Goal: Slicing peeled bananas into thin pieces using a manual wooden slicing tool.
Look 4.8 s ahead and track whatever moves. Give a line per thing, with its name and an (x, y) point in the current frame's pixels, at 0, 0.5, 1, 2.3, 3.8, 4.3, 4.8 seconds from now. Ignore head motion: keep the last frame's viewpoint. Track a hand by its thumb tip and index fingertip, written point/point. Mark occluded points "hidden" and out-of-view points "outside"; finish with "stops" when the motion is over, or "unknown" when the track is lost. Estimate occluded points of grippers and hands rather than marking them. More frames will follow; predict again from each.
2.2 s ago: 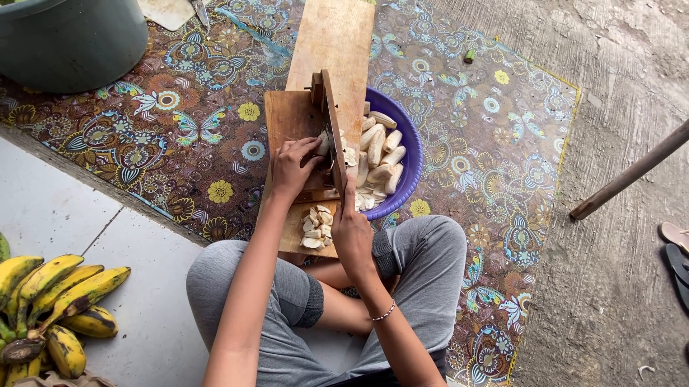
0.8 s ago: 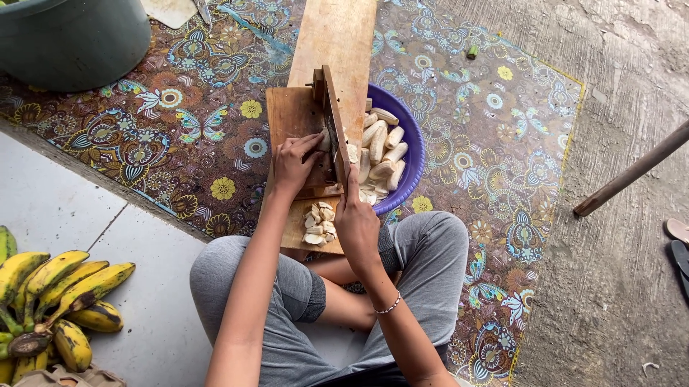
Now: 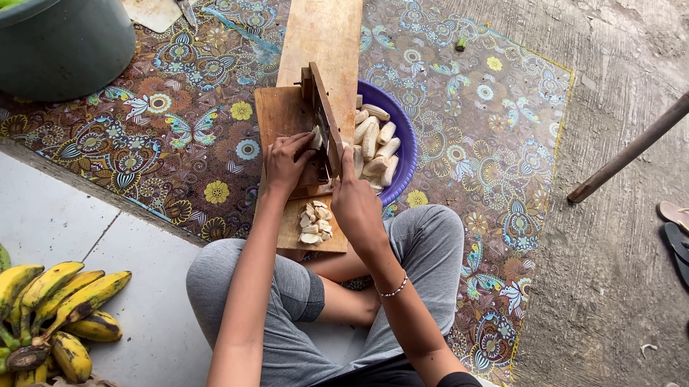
right hand: (338, 184)/(345, 150) (339, 190)/(347, 155) (334, 198)/(343, 168) (337, 182)/(345, 148) (340, 179)/(347, 144) (338, 193)/(347, 157) (335, 199)/(345, 169)

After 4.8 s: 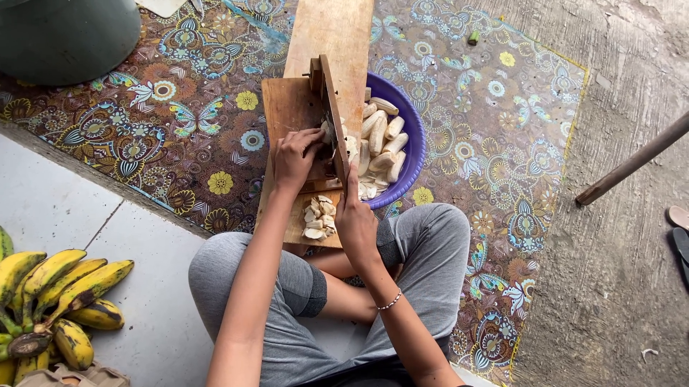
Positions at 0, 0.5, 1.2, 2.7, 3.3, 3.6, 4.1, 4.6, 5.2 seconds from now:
right hand: (342, 197)/(353, 167) (348, 182)/(357, 146) (346, 195)/(356, 160) (343, 197)/(353, 167) (349, 183)/(354, 149) (348, 183)/(355, 147) (349, 188)/(356, 152) (351, 185)/(356, 149) (343, 197)/(352, 166)

